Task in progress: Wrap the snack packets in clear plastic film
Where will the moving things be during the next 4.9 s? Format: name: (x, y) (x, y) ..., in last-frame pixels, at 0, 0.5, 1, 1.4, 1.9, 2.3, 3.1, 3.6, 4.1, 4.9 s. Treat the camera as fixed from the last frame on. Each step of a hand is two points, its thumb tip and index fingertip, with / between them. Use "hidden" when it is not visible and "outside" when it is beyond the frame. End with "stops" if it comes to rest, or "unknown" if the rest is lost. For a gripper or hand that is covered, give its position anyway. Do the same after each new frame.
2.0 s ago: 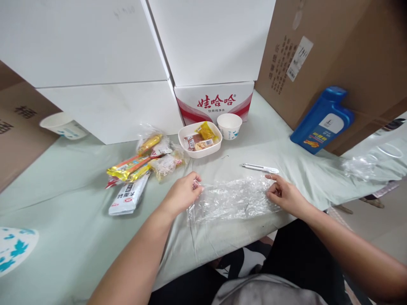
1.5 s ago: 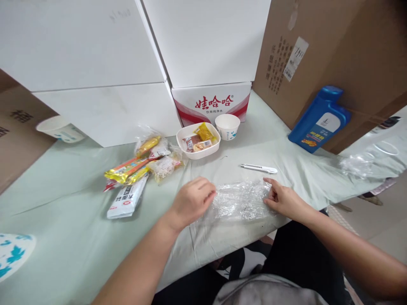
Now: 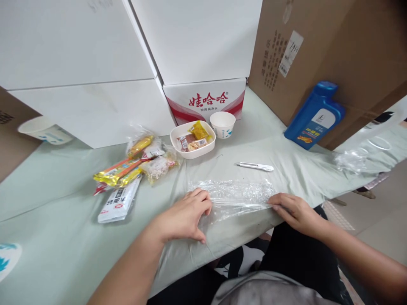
clear plastic film sheet: (235, 199) (230, 193) (228, 193) (244, 214) (224, 190) (218, 189) (220, 190) (218, 189) (214, 181) (209, 182)
left hand: (203, 234)/(204, 218) (197, 188)/(195, 189) (190, 182)/(192, 182) (226, 228)/(240, 210) (228, 235)/(238, 207) (220, 220)/(229, 205) (216, 196)/(217, 193) (210, 201)/(215, 201) (208, 195)/(214, 184) (201, 182)/(205, 181)
right hand: (275, 207)/(267, 207) (265, 183)/(263, 186) (264, 184)/(267, 187) (266, 219)/(258, 218) (220, 172)/(217, 178) (219, 178)/(216, 176) (228, 218)/(223, 208) (221, 185)/(216, 185) (215, 175)/(218, 175) (215, 188)/(211, 189)

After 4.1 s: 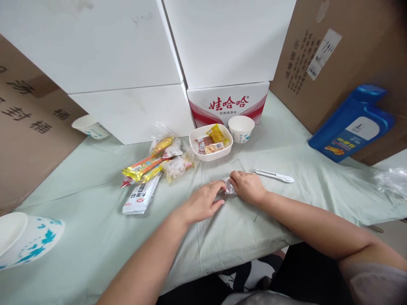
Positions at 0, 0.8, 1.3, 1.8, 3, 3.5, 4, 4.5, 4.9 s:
clear plastic film sheet: (229, 186) (224, 187) (237, 123) (241, 123) stops
clear plastic film sheet: (177, 167) (177, 167) (183, 162) (210, 174) (225, 181) (225, 171) (230, 168) (228, 172) (216, 175)
yellow snack packet with white label: (176, 169) (176, 169) (182, 164) (211, 179) (225, 187) (224, 175) (229, 170) (230, 172) (225, 173)
white utility knife: (273, 175) (273, 175) (273, 175) (273, 175) (276, 176) (283, 178) stops
left hand: (221, 201)/(229, 190) (216, 186)/(220, 186) (188, 174)/(188, 161) (208, 184)/(212, 164) (212, 183)/(215, 179) (192, 179)/(192, 165) (211, 186)/(215, 183) (204, 177)/(206, 174) (180, 168)/(183, 164)
right hand: (230, 180)/(232, 179) (229, 194)/(225, 194) (237, 119)/(238, 114) (215, 176)/(210, 176) (270, 174)/(266, 168) (258, 158)/(257, 157) (243, 178)/(240, 177) (246, 177)/(242, 178) (247, 175)/(239, 174)

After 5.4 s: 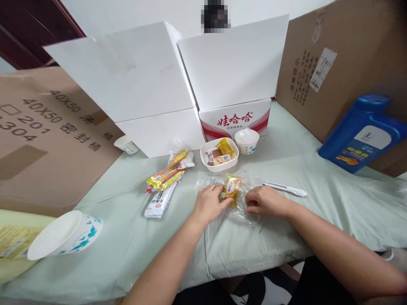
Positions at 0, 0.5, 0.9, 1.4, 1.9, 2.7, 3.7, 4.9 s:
clear plastic film sheet: (234, 197) (239, 206) (229, 184) (233, 185) (237, 197) (232, 203) (237, 206) (236, 205)
yellow snack packet with white label: (231, 188) (235, 189) (213, 158) (207, 151) stops
white utility knife: (285, 189) (285, 189) (285, 189) (285, 189) (285, 189) (285, 189) (289, 180) (296, 174)
left hand: (230, 198)/(224, 187) (224, 200)/(228, 185) (207, 166)/(207, 160) (235, 204)/(236, 191) (221, 226)/(218, 225) (207, 208)/(205, 200) (209, 202)/(206, 206) (223, 211)/(228, 208)
right hand: (246, 211)/(249, 209) (246, 192)/(245, 180) (247, 194)/(245, 187) (247, 198)/(244, 181) (276, 231)/(274, 230) (261, 192)/(257, 186) (272, 181)/(276, 175) (257, 208)/(251, 203)

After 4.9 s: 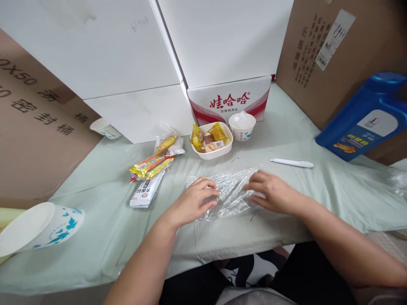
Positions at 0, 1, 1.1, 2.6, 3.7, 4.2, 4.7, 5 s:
clear plastic film sheet: (229, 194) (233, 189) (232, 188) (227, 184) (235, 198) (238, 201) (235, 199) (246, 208)
left hand: (215, 201)/(220, 198) (200, 192)/(199, 192) (199, 189)/(199, 190) (224, 197)/(227, 186) (228, 190)/(223, 172) (235, 197)/(239, 192) (236, 201)/(240, 187) (237, 212)/(251, 198)
right hand: (250, 198)/(245, 192) (269, 184)/(267, 187) (266, 180)/(265, 184) (264, 182)/(262, 184) (248, 206)/(236, 184) (246, 207)/(237, 181) (241, 213)/(241, 215) (253, 226)/(249, 232)

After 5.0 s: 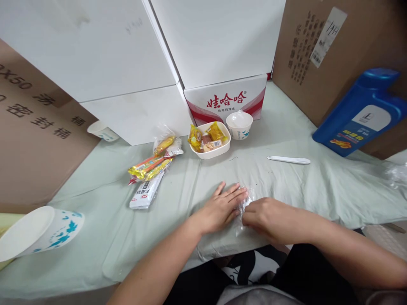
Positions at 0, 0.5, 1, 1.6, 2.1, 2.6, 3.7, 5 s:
clear plastic film sheet: (244, 206) (239, 198) (243, 195) (235, 196) (232, 196) (229, 196) hidden hidden
clear plastic film sheet: (164, 139) (164, 139) (164, 139) (164, 139) (164, 139) (164, 139) (223, 173) (235, 176)
golden yellow snack packet: (165, 144) (165, 144) (165, 144) (165, 144) (165, 144) (165, 144) (219, 181) (232, 180)
left hand: (236, 210)/(249, 195) (225, 194)/(235, 176) (237, 209)/(239, 198) (222, 194)/(227, 192) (227, 200)/(228, 196) (232, 206)/(231, 193) (209, 181)/(212, 182) (226, 193)/(223, 167)
right hand: (251, 223)/(248, 229) (242, 188)/(243, 188) (250, 180)/(250, 178) (243, 200)/(238, 201) (237, 114)/(238, 113) (203, 108)/(206, 107) (223, 183)/(218, 182) (257, 173)/(247, 157)

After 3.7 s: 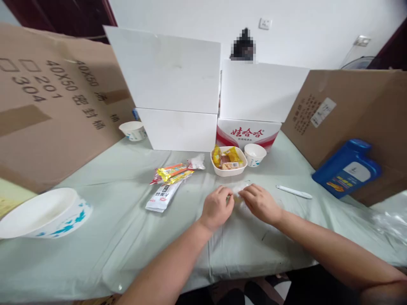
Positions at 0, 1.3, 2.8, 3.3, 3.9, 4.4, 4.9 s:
clear plastic film sheet: (238, 191) (247, 198) (238, 207) (239, 218) (230, 213) (240, 219) (240, 210)
golden yellow snack packet: (237, 198) (248, 200) (248, 209) (246, 210) (237, 154) stops
left hand: (230, 196)/(232, 197) (241, 211)/(244, 186) (215, 177)/(208, 176) (242, 216)/(244, 200) (232, 159)/(232, 148) (247, 210)/(242, 213) (234, 269)/(233, 240)
right hand: (243, 199)/(237, 198) (270, 197)/(264, 182) (272, 254)/(269, 249) (259, 202)/(253, 192) (255, 210)/(253, 199) (263, 205)/(259, 194) (282, 230)/(280, 233)

